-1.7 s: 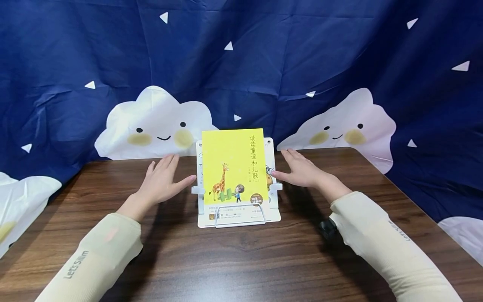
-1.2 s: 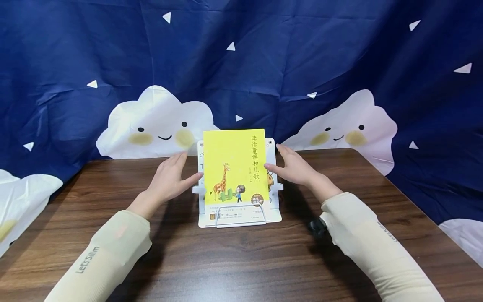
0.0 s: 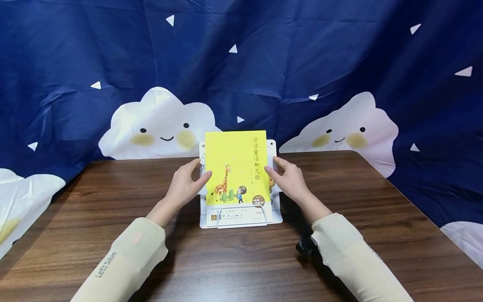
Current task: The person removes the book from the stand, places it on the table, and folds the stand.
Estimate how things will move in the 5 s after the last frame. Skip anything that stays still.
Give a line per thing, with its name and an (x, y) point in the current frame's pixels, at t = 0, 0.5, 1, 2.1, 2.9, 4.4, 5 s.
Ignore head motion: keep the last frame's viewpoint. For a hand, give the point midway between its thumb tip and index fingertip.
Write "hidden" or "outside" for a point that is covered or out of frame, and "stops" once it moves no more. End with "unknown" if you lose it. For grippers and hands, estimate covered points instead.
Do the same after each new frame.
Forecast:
yellow children's book: (238, 176) (238, 176) (237, 176) (237, 176) (237, 169) (240, 145) (243, 139)
left hand: (212, 166) (213, 168) (210, 168) (213, 172) (212, 165) (213, 142) (215, 136)
right hand: (275, 162) (272, 167) (275, 165) (271, 168) (272, 162) (276, 140) (280, 133)

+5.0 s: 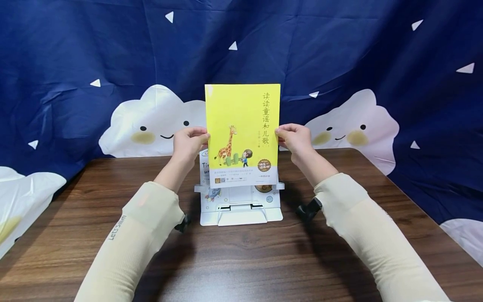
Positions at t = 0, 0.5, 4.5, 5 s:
yellow children's book: (243, 137) (255, 140) (330, 206) (330, 210)
left hand: (215, 134) (226, 135) (296, 203) (297, 206)
right hand: (280, 131) (292, 133) unknown

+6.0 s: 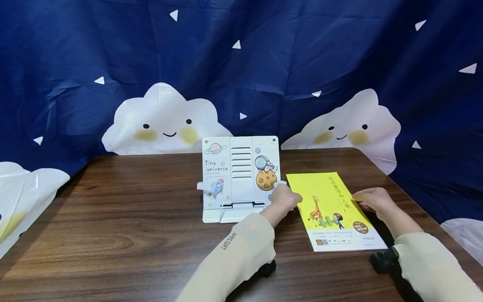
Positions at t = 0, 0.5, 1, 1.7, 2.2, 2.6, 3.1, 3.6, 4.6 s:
left hand: (301, 201) (302, 199) (291, 186) (264, 170) (242, 165) (230, 167) (210, 165) (203, 169) (211, 176)
right hand: (358, 198) (357, 190) (348, 178) (322, 165) (308, 162) (300, 164) (293, 168) (288, 172) (280, 177)

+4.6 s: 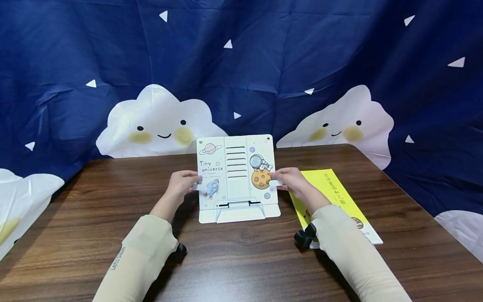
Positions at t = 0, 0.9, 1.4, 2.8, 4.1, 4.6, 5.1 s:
white folding book stand: (238, 177) (236, 178) (234, 179) (230, 185) (232, 193) stops
left hand: (207, 177) (205, 180) (204, 185) (206, 201) (225, 221) (231, 227) (237, 229)
right hand: (275, 176) (275, 174) (272, 172) (265, 167) (256, 166) (252, 165) (247, 165)

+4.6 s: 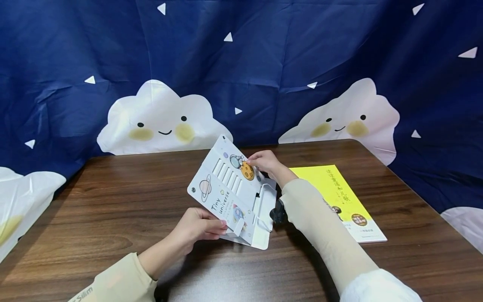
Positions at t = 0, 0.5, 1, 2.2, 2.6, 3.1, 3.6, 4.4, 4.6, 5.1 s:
white folding book stand: (234, 192) (234, 193) (236, 195) (238, 200) (238, 200) stops
left hand: (232, 225) (238, 227) (242, 228) (254, 230) (259, 229) (265, 227) (268, 227) (268, 233) (264, 236) (242, 232)
right hand: (253, 162) (249, 162) (245, 163) (234, 166) (231, 167) (227, 169) (226, 170) (226, 168) (229, 166) (234, 166)

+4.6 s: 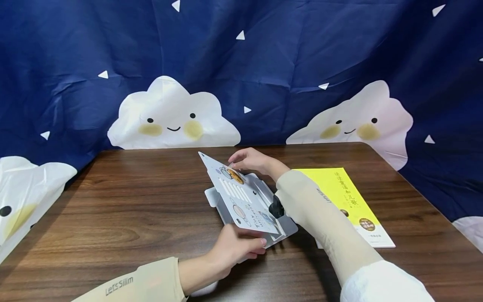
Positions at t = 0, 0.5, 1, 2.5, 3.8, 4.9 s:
left hand: (271, 236) (249, 231) (227, 211) (235, 207) (232, 210) (239, 211)
right hand: (236, 165) (242, 165) (252, 169) (264, 223) (271, 219) (279, 213)

